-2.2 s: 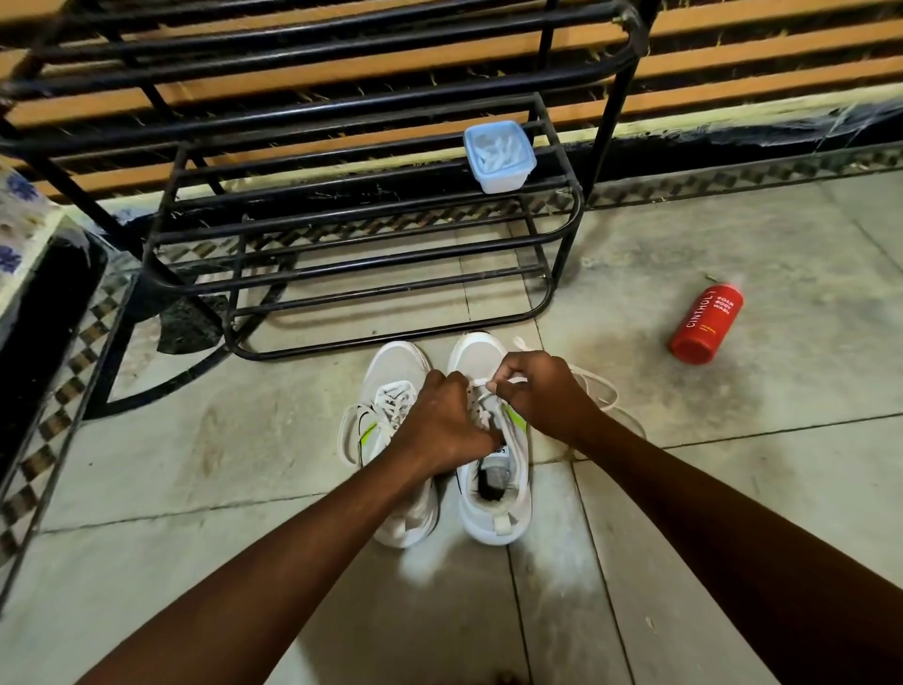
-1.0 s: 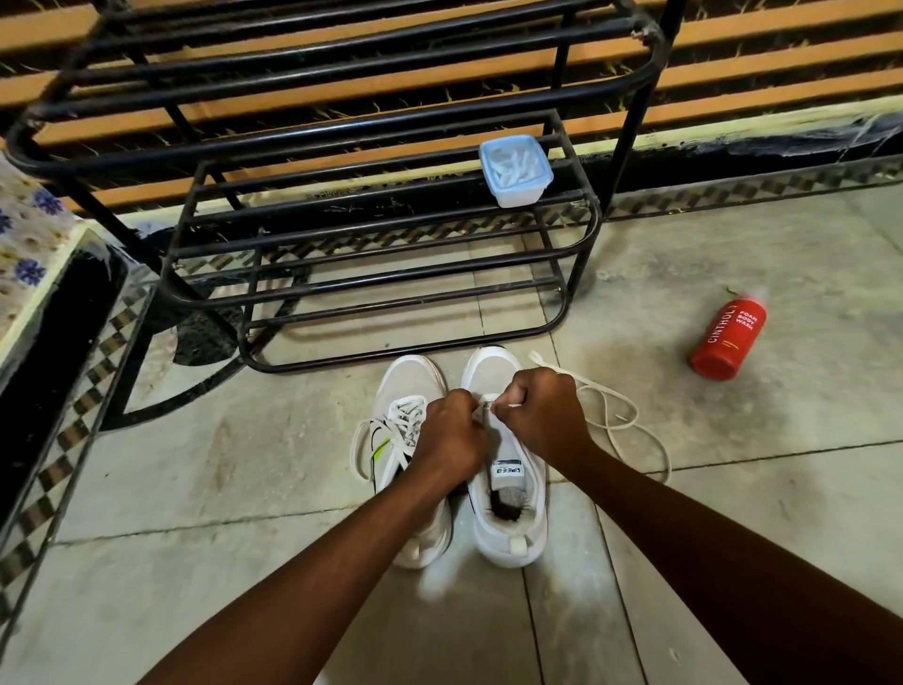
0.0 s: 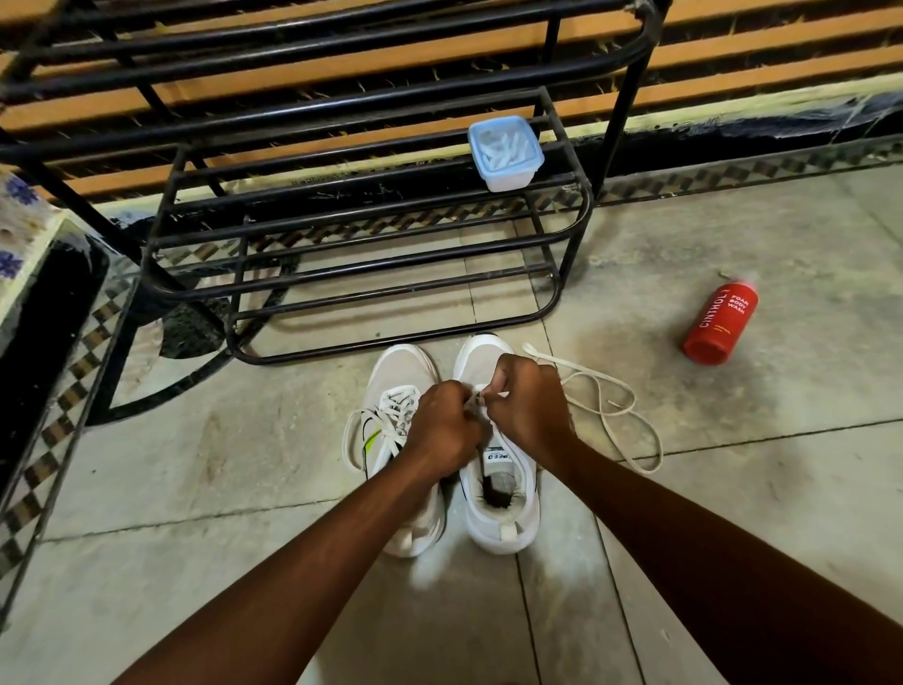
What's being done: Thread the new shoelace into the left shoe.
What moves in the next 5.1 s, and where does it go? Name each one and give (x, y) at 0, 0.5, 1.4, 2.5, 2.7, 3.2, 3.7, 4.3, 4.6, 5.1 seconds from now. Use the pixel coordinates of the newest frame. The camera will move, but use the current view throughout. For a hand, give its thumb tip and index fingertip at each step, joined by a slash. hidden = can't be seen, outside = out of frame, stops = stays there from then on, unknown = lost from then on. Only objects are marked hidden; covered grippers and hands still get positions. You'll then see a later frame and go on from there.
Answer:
white shoelace: (586, 381) (582, 382) (559, 378) (497, 386) (501, 383) (498, 384) (490, 385) (472, 371) (466, 378) (462, 362)
white sneaker with green stripes: (497, 449) (496, 453) (513, 452) (497, 453) (500, 457) (498, 458) (500, 455) (497, 456) (499, 468) (499, 468)
left hand: (469, 410)/(474, 422) (478, 408)/(477, 419) (442, 367)/(451, 359) (458, 328)/(456, 329) (422, 382)/(422, 371) (447, 359)/(465, 340) (468, 326)/(472, 316) (446, 287)/(448, 312) (471, 304)/(462, 331) (445, 298)/(441, 305)
right hand: (490, 397)/(500, 393) (495, 400)/(492, 388) (511, 429)/(520, 422) (512, 430)/(520, 410) (512, 432)/(522, 411) (511, 432)/(521, 411) (511, 432)/(519, 413) (511, 431)/(520, 415) (523, 411)/(515, 380) (522, 368)/(522, 356)

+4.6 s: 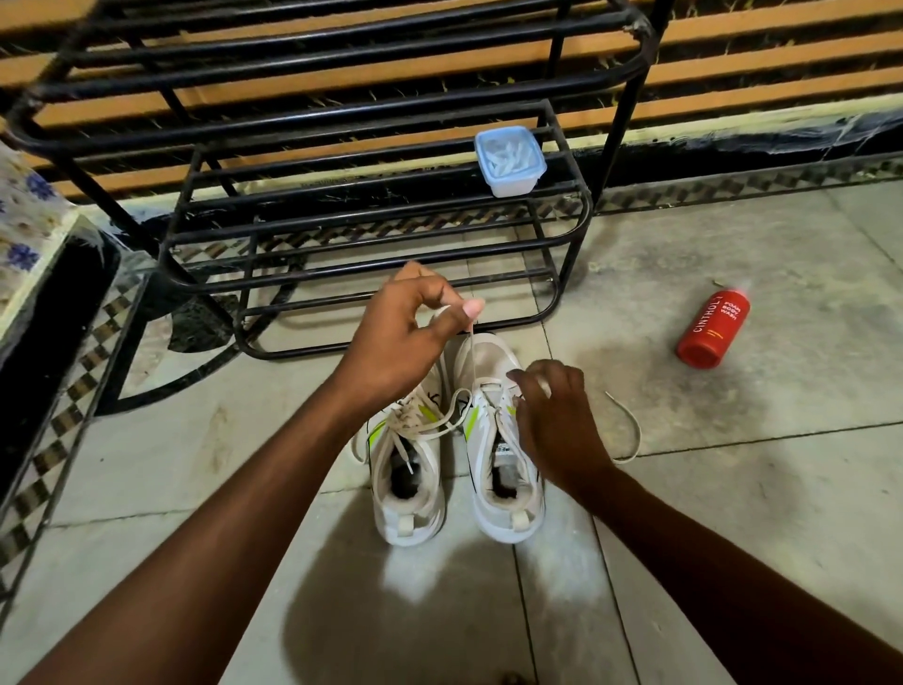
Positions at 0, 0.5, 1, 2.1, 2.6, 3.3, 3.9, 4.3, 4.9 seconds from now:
white shoelace: (471, 370) (466, 358) (474, 294) (416, 55) (390, 84) (442, 274) (488, 379) (487, 384) (511, 376)
left hand: (477, 300)/(468, 326) (453, 293)/(449, 300) (467, 106)/(472, 124) unknown
right hand: (524, 407)/(516, 378) (523, 366)/(524, 354) (544, 208)/(536, 231) outside/(532, 17) outside/(513, 19) (539, 246)/(532, 266) (501, 382)/(507, 377) (506, 386)/(511, 379) (536, 361)/(536, 362)

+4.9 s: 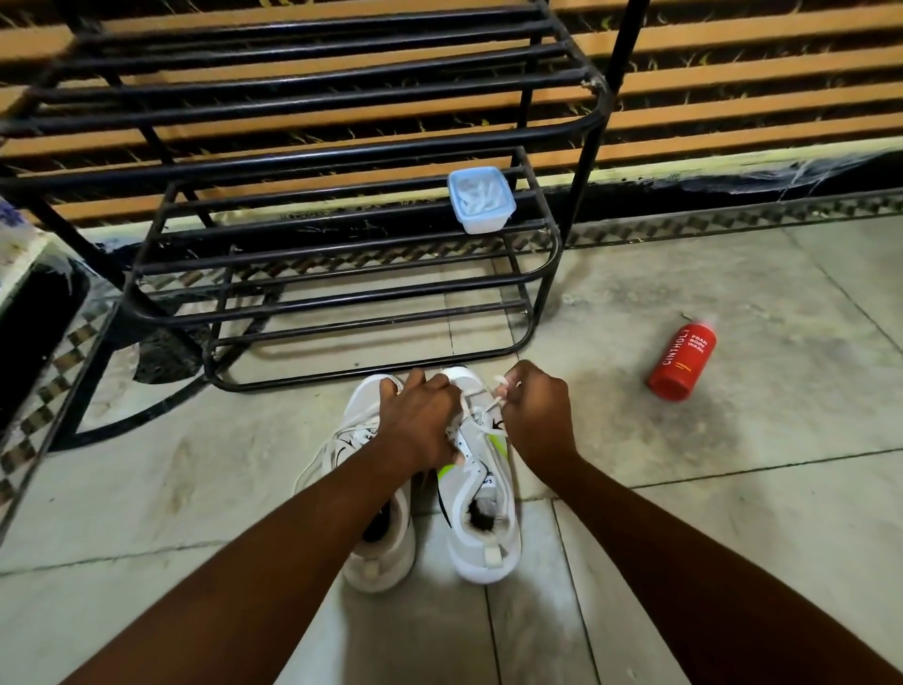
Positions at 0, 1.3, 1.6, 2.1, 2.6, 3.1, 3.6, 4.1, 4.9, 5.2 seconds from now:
white shoelace: (483, 410) (491, 415) (465, 379) (453, 387) (465, 398) (463, 382) (364, 241) outside outside outside
left hand: (462, 456)/(459, 397) (422, 371)/(422, 376) (439, 348)/(444, 352) (439, 355)/(441, 352) (447, 375)/(454, 380) (443, 372)/(446, 347) (392, 33)/(412, 30) unknown
right hand: (507, 395)/(507, 396) (546, 371)/(528, 372) (494, 366)/(473, 367) (452, 384)/(464, 393) (470, 393)/(473, 401) (503, 347)/(483, 338) (554, 48)/(547, 48) unknown

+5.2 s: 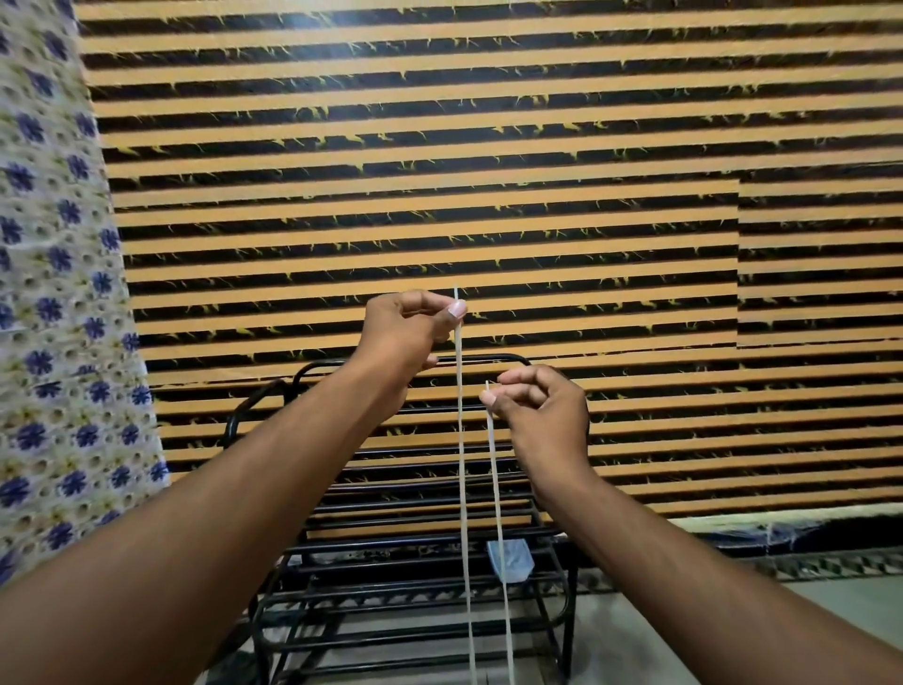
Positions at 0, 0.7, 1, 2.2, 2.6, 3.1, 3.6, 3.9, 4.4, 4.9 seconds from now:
white shoelace: (464, 501) (468, 507) (444, 550) outside outside outside (444, 683) (434, 595) (471, 529) (472, 524)
left hand: (460, 305)/(463, 309) (460, 310)/(463, 313) (461, 381)/(464, 385) outside outside outside (461, 609)/(462, 598) (458, 456)/(458, 459) (454, 360)/(458, 361) (464, 356)/(466, 356)
right hand: (489, 393)/(502, 379) (493, 393)/(506, 380) (546, 413)/(543, 409) outside outside outside (534, 630)/(524, 635) (517, 455)/(512, 454) (497, 356)/(506, 344) (487, 349)/(505, 339)

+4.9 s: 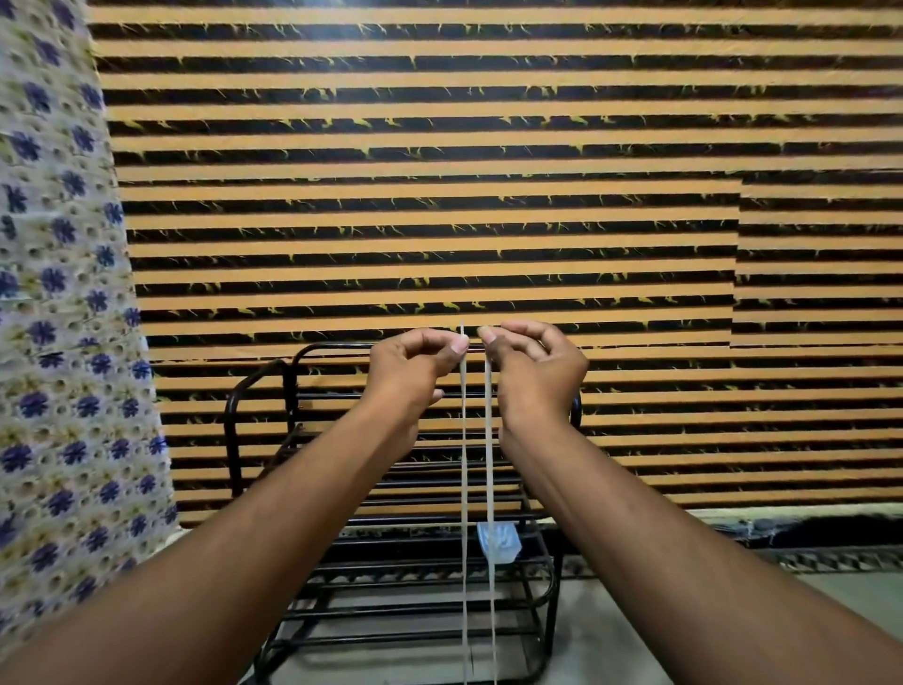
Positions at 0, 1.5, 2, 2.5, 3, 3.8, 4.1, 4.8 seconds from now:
white shoelace: (464, 501) (463, 503) (468, 506) (469, 510) (471, 513) (447, 518) (394, 584) outside
left hand: (464, 340)/(466, 340) (460, 342)/(464, 344) (465, 342)/(469, 346) (469, 343)/(472, 345) (468, 346)/(473, 347) (436, 353)/(444, 356) (448, 446)/(448, 453) outside
right hand: (486, 335)/(504, 325) (475, 337)/(498, 330) (482, 336)/(505, 329) (482, 337)/(505, 328) (484, 338)/(507, 331) (524, 350)/(543, 340) (501, 421)/(504, 416) outside

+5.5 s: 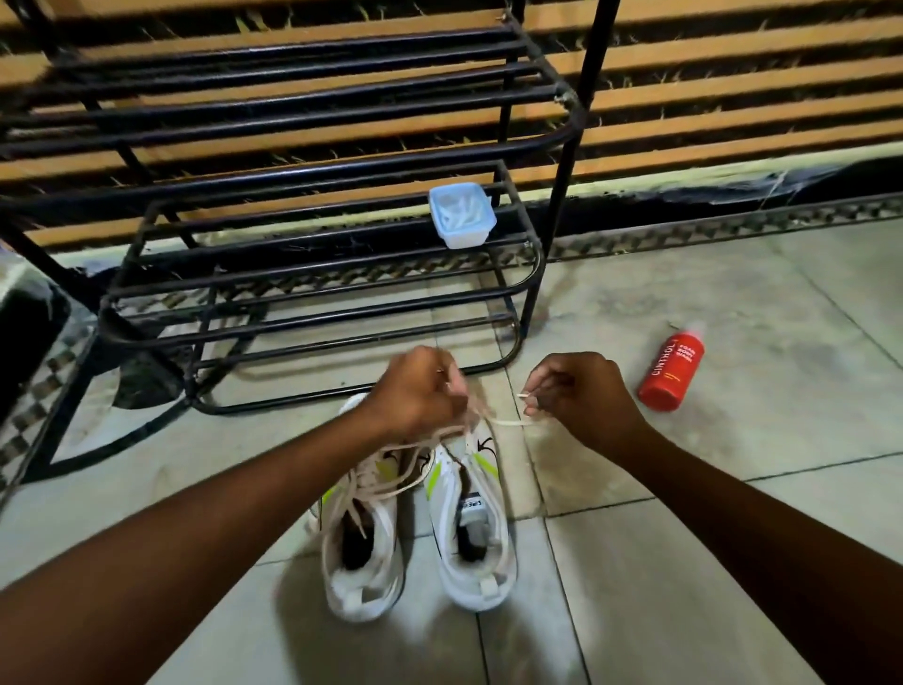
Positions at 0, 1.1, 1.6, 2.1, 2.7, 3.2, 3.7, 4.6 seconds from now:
white shoelace: (487, 418) (460, 399) (473, 396) (474, 393) (484, 413) (466, 429) (468, 432) (464, 440)
left hand: (468, 405)/(461, 398) (424, 494)/(437, 475) (441, 496)/(444, 467) (458, 498)/(449, 471) (431, 454)/(440, 458) (375, 416)/(398, 396) (422, 446)/(425, 437) (414, 415)/(423, 412)
right hand: (543, 400)/(535, 395) (454, 445)/(447, 435) (454, 446)/(453, 436) (459, 445)/(457, 439) (471, 497)/(475, 471) stops

